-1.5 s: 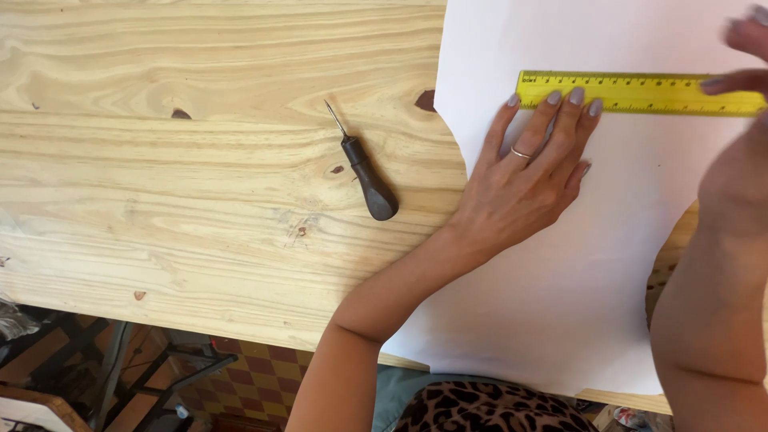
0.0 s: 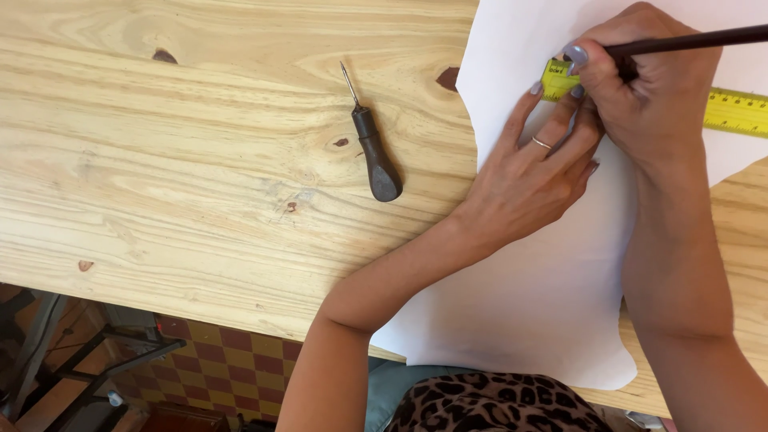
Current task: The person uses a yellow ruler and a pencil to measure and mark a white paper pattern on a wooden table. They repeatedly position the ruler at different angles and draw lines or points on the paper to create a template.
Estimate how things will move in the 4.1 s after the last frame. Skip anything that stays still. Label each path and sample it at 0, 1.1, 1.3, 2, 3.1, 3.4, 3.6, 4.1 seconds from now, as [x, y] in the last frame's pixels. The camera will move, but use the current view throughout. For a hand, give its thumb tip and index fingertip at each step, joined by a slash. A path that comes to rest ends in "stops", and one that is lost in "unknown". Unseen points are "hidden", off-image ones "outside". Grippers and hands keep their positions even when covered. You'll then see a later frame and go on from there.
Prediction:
yellow ruler: [726, 110] [721, 113] [721, 114] [721, 112] [630, 95] [633, 90] stops
dark brown pencil: [684, 42] [671, 47] [671, 44] [668, 40] [731, 29] stops
left hand: [593, 155]/[597, 117] [594, 152]/[590, 127] [593, 154]/[590, 129] [594, 153]/[592, 126] [594, 160]/[572, 100] [597, 168]/[583, 98] [596, 172]/[587, 101] [596, 177]/[594, 102]
right hand: [579, 35]/[586, 76] [576, 34]/[568, 64] [579, 32]/[572, 61] [581, 28]/[576, 61] [765, 22]/[724, 31] [767, 26]/[728, 28] [766, 26]/[726, 30] [762, 36]/[728, 28]

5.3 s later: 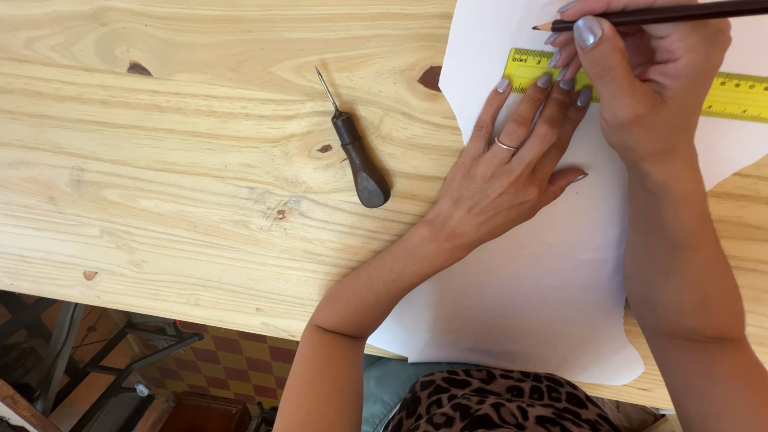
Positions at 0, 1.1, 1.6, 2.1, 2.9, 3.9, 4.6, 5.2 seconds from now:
yellow ruler: [720, 95] [705, 94] [706, 96] [709, 97] [610, 90] [611, 85] [616, 88] [618, 85]
dark brown pencil: [672, 14] [652, 34] [645, 31] [654, 27] outside outside stops
left hand: [589, 163]/[581, 98] [579, 165]/[565, 104] [579, 164]/[568, 100] [581, 163]/[575, 99] [556, 139]/[536, 94] [576, 161]/[552, 92] [581, 174]/[561, 93] [580, 173]/[557, 92]
right hand: [586, 10]/[571, 19] [560, 30]/[543, 40] [558, 29]/[542, 41] [571, 20]/[553, 34] outside/[739, 14] [754, 22]/[724, 2] [750, 26]/[710, 30] [755, 20]/[721, 11]

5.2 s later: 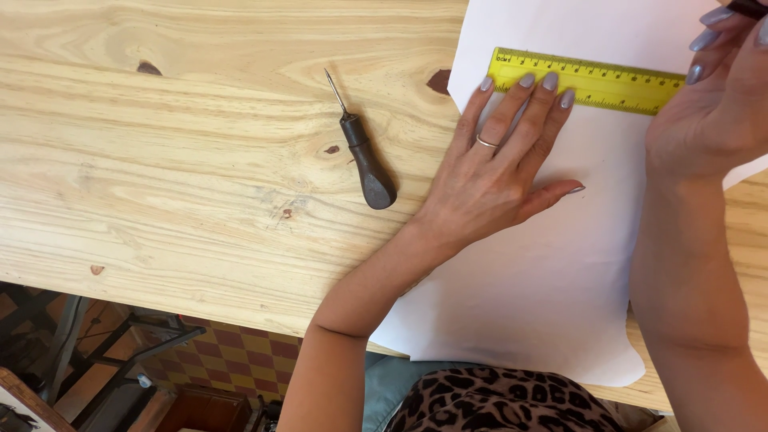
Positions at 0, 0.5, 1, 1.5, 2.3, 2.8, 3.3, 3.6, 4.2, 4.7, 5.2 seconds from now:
yellow ruler: [629, 90] [712, 104] [701, 100] [698, 102] [729, 111] outside [747, 196] outside outside outside outside
dark brown pencil: [749, 7] [660, 44] [653, 40] [648, 54] [686, 47] [674, 182] [753, 246] outside outside outside outside
left hand: [588, 177]/[567, 96] [588, 173]/[566, 96] [583, 171]/[552, 105] [584, 172]/[551, 105] [586, 178]/[560, 107] [559, 173]/[526, 190] [565, 133]/[545, 86] [554, 124]/[533, 77] [496, 113]/[515, 75] [486, 112]/[497, 77] [503, 122]/[521, 99]
right hand: outside/[736, 16] [582, 23]/[569, 23] [534, 37]/[523, 37] [531, 39]/[520, 42] [616, 19]/[597, 30] [641, 163]/[676, 141] [736, 209]/outside outside outside outside outside

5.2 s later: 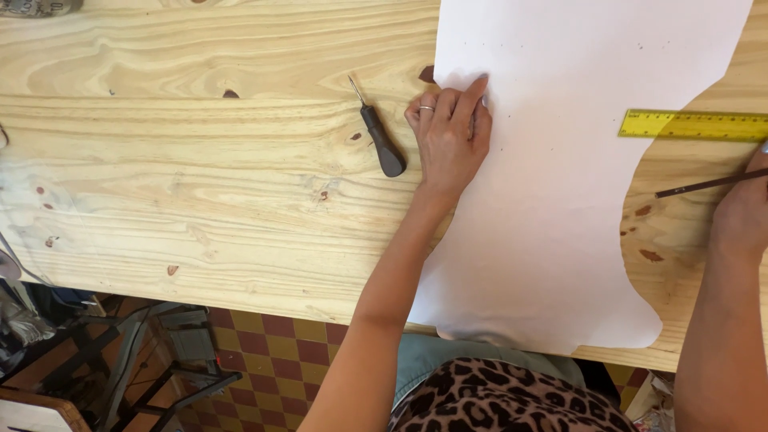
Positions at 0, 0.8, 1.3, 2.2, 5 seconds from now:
yellow ruler: [720, 126] [755, 127] [692, 153] [615, 84] [658, 129]
dark brown pencil: [726, 181] [756, 179] [727, 178] [665, 123] [697, 203]
left hand: [476, 102]/[484, 82] [620, 132]/[623, 117] [589, 152]/[582, 150] [514, 120]/[500, 92] [453, 186]/[450, 172]
right hand: outside/[756, 123] [762, 146]/outside [681, 157]/[733, 139] [634, 106]/[645, 62] [678, 172]/[660, 183]

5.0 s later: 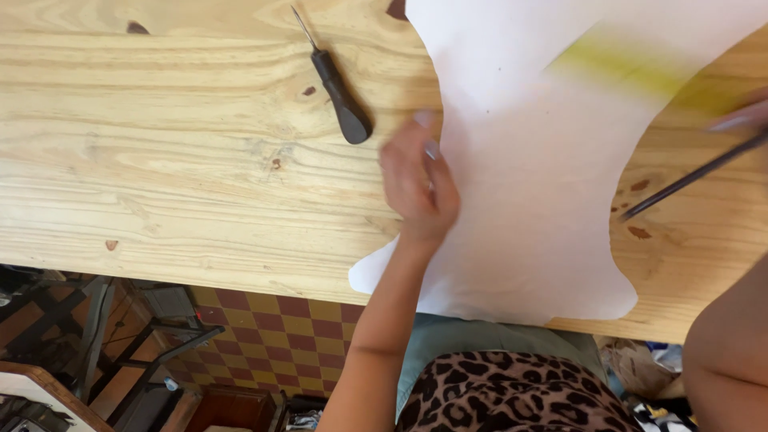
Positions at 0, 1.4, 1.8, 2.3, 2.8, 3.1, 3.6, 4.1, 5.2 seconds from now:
yellow ruler: [672, 82] [617, 130] [616, 130] [615, 130] [619, 115] [628, 82] [620, 72] stops
dark brown pencil: [702, 172] [666, 206] [659, 200] [659, 200] [667, 189] [671, 165] stops
left hand: [430, 154]/[426, 137] [531, 183]/[489, 137] [529, 180]/[489, 139] [529, 179]/[490, 139] [527, 169]/[489, 118] [529, 139]/[487, 86] [521, 133]/[478, 79] [518, 132]/[478, 80] [512, 128]/[480, 83]
right hand: [687, 134]/[664, 147] [662, 170]/[673, 176] [659, 161]/[669, 178] [661, 161]/[670, 179] [665, 150]/[675, 164] [668, 124]/[680, 125] [676, 122]/[682, 122] [677, 122]/[683, 123] [682, 117]/[685, 127]

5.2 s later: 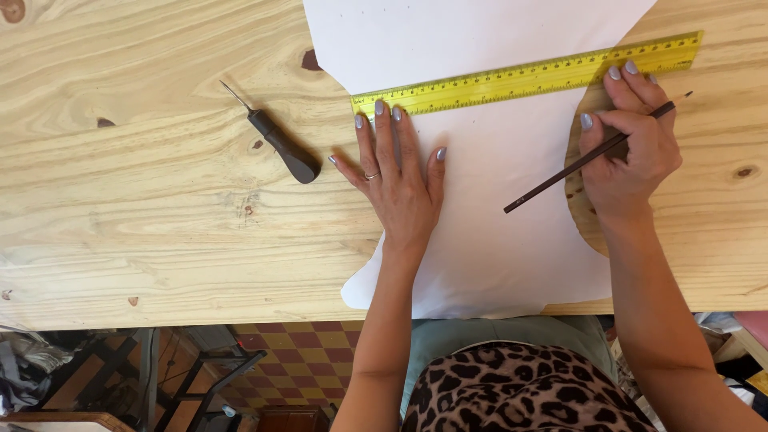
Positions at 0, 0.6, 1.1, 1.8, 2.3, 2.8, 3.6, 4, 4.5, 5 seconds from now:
yellow ruler: [528, 79] [527, 80] [512, 47] [499, 61] [502, 53] stops
dark brown pencil: [598, 151] [598, 151] [593, 123] [592, 134] [591, 130] stops
left hand: [439, 147]/[400, 112] [438, 148]/[399, 111] [426, 122]/[382, 81] [404, 125]/[370, 89] [407, 120]/[372, 85] [408, 119]/[371, 84] [404, 117]/[371, 82] stops
right hand: [594, 109]/[601, 118] [593, 109]/[601, 116] [585, 85]/[593, 87] [583, 91]/[592, 94] [580, 90]/[591, 92] [580, 91]/[590, 90] [588, 84]/[595, 89] stops

